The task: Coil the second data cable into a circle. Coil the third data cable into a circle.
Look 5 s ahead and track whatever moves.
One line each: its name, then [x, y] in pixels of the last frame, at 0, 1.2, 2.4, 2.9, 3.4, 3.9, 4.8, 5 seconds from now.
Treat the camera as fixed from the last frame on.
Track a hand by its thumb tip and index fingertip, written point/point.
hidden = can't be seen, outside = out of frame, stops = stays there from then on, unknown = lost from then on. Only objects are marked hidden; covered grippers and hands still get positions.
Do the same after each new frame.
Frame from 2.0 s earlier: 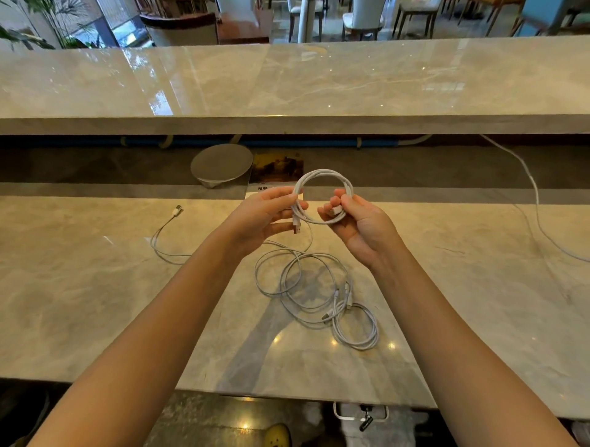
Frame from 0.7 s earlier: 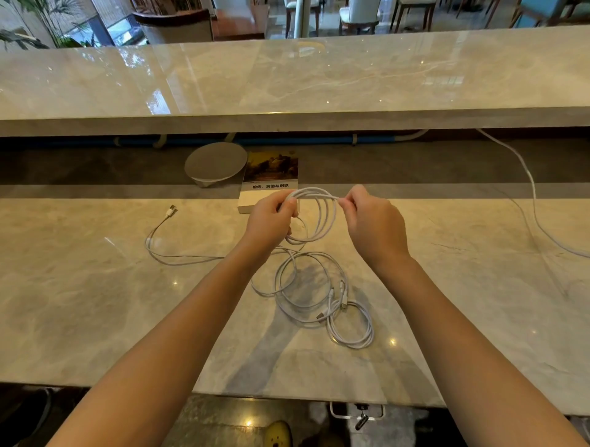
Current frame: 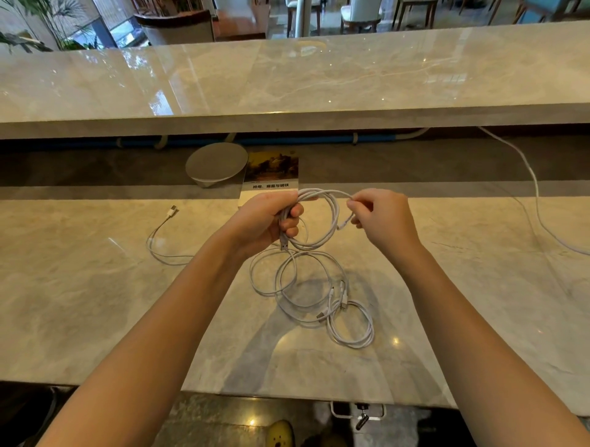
white data cable: [311, 218] [310, 217] [308, 222] [346, 269] [351, 308] [338, 307] stops
white USB data cable: [302, 282] [302, 282] [302, 282] [302, 282] [294, 268] [278, 254] [259, 226] [252, 217]
left hand: [297, 193]/[312, 203] [307, 185]/[313, 199] [296, 201]/[307, 205] [327, 253]/[333, 254] [306, 292]/[303, 290] [282, 268]/[284, 265] [251, 164]/[274, 178] [251, 153]/[268, 152]
right hand: [351, 197]/[347, 200] [317, 220]/[313, 222] [328, 219]/[324, 216] [361, 264]/[359, 260] [367, 299]/[364, 300] [343, 281]/[347, 271] [274, 171]/[265, 178] [288, 180]/[279, 171]

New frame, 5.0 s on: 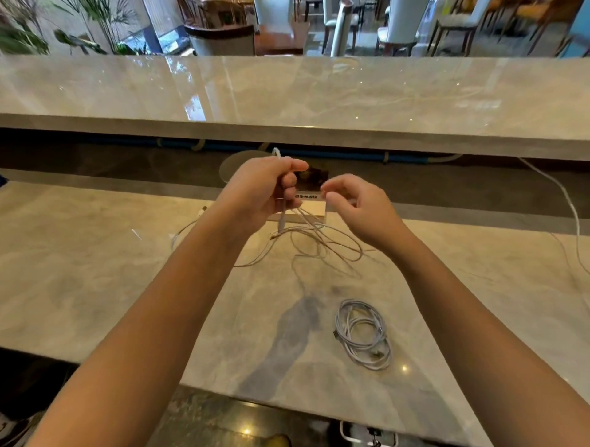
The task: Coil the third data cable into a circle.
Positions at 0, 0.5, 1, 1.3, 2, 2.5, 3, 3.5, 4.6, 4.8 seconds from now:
white USB data cable: [309, 229] [297, 176] [292, 213] [272, 219] [268, 137] [249, 163] [268, 181] [266, 162] [273, 183] [262, 168]
left hand: [294, 164]/[310, 165] [254, 51]/[273, 70] [285, 168]/[290, 193] [265, 152]/[268, 178] [219, 93]/[228, 98] [241, 126]/[251, 132] [260, 145]/[270, 168] [244, 138]/[252, 153] [287, 169]/[287, 189] [257, 146]/[259, 160]
right hand: [325, 193]/[317, 184] [320, 187]/[311, 208] [293, 171]/[303, 160] [280, 167]/[271, 183] [307, 181]/[298, 196] [278, 189]/[279, 194] [281, 154]/[281, 161] [302, 153]/[293, 166] [300, 171]/[308, 182] [323, 192]/[322, 208]

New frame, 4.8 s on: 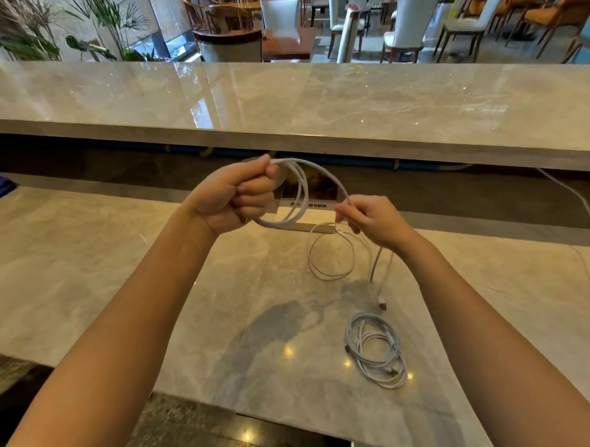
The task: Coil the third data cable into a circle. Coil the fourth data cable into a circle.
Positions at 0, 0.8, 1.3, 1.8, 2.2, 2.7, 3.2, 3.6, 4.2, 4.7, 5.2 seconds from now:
white USB data cable: [288, 193] [311, 208] [304, 213] [285, 206] [314, 203] [320, 196] [322, 206] [326, 208] [347, 246] [373, 332] [383, 350]
left hand: [272, 160]/[275, 175] [298, 183]/[300, 202] [298, 192]/[302, 211] [276, 168]/[282, 181] [294, 177]/[307, 176] [298, 180]/[307, 170] [302, 193]/[309, 183] [306, 189]/[312, 180] [336, 255]/[331, 228] [358, 332]/[353, 310] [364, 342]/[363, 323]
right hand: [337, 205]/[336, 221] [328, 194]/[314, 216] [314, 229]/[309, 233] [360, 220]/[348, 230] [315, 238]/[308, 233] [330, 210]/[325, 207] [331, 216]/[327, 213] [325, 225]/[325, 217] [369, 233]/[363, 234] [390, 318]/[390, 317] [399, 338]/[395, 332]

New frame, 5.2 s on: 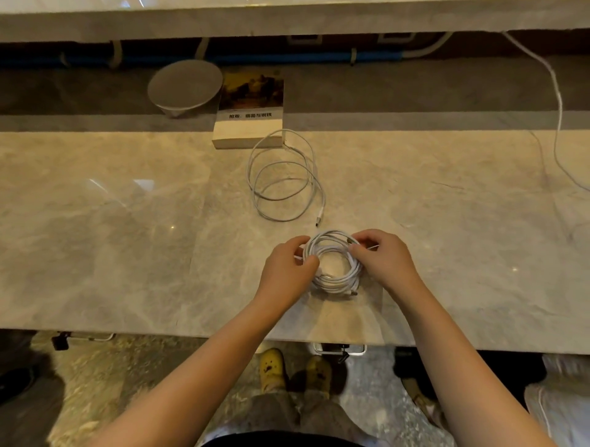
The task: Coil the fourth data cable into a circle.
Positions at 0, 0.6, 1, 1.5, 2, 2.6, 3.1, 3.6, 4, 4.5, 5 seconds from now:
white USB data cable: [332, 258] [330, 270] stops
thin white data cable: [284, 177] [284, 177] [273, 152] [216, 112] [164, 4] [199, 34] outside outside outside outside outside
left hand: [313, 254]/[313, 236] [300, 199]/[303, 194] [289, 150]/[297, 152] outside/[217, 27] outside outside/[208, 2] outside outside outside/[187, 21] outside outside
right hand: [350, 245]/[347, 240] [330, 193]/[336, 195] [298, 181]/[301, 182] [225, 45]/[209, 47] [227, 103]/[239, 125] outside outside/[252, 10] [206, 72]/[206, 82] outside [222, 49]/[238, 72] [221, 66]/[230, 62]

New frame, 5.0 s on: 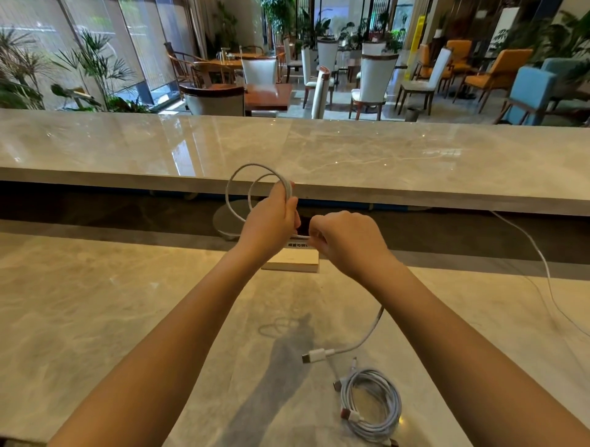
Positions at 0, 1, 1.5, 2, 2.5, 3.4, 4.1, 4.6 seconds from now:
thin white data cable: [261, 201] [307, 221] [306, 207] [310, 225] [312, 232] [292, 224] [290, 200] [296, 219]
left hand: [295, 195]/[295, 188] [292, 189]/[306, 203] [278, 190]/[294, 204] [285, 202]/[298, 211] [287, 208]/[303, 225] [261, 206]/[273, 221] [265, 177]/[278, 184] [304, 216]/[308, 229]
right hand: [305, 233]/[309, 229] [309, 207]/[302, 210] [321, 175]/[313, 190] [332, 177]/[316, 191] [336, 146]/[317, 160] [310, 202]/[308, 218] [334, 215]/[325, 231] [303, 232]/[307, 224]

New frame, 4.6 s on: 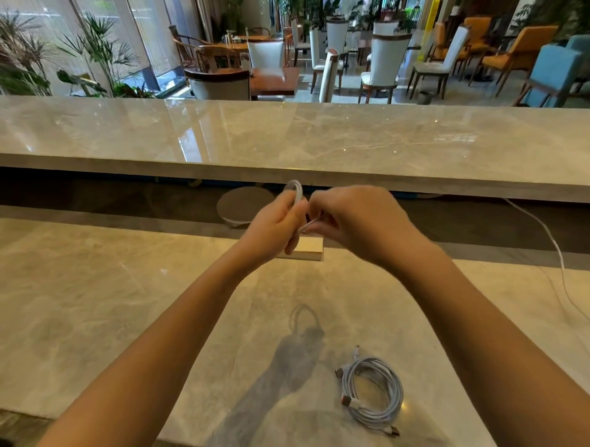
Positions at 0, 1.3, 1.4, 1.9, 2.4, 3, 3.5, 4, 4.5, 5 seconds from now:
thin white data cable: [296, 205] [299, 227] [297, 227] [288, 224] [297, 230] [308, 229] [310, 230] [303, 233] [301, 237] [308, 240]
left hand: [305, 202]/[309, 215] [283, 203]/[288, 223] [284, 203]/[290, 222] [269, 194]/[280, 211] [268, 198]/[288, 207] [289, 213]/[300, 218] [287, 213]/[302, 220] [280, 216]/[295, 217] [282, 227]/[294, 228] [289, 228]/[301, 229]
right hand: [303, 218]/[307, 209] [315, 202]/[299, 217] [301, 220]/[295, 226] [321, 240]/[316, 242] [312, 253]/[307, 251] [317, 246]/[310, 245] [314, 249]/[304, 250] [313, 243]/[308, 241] [319, 252]/[309, 255] [318, 258]/[307, 263]

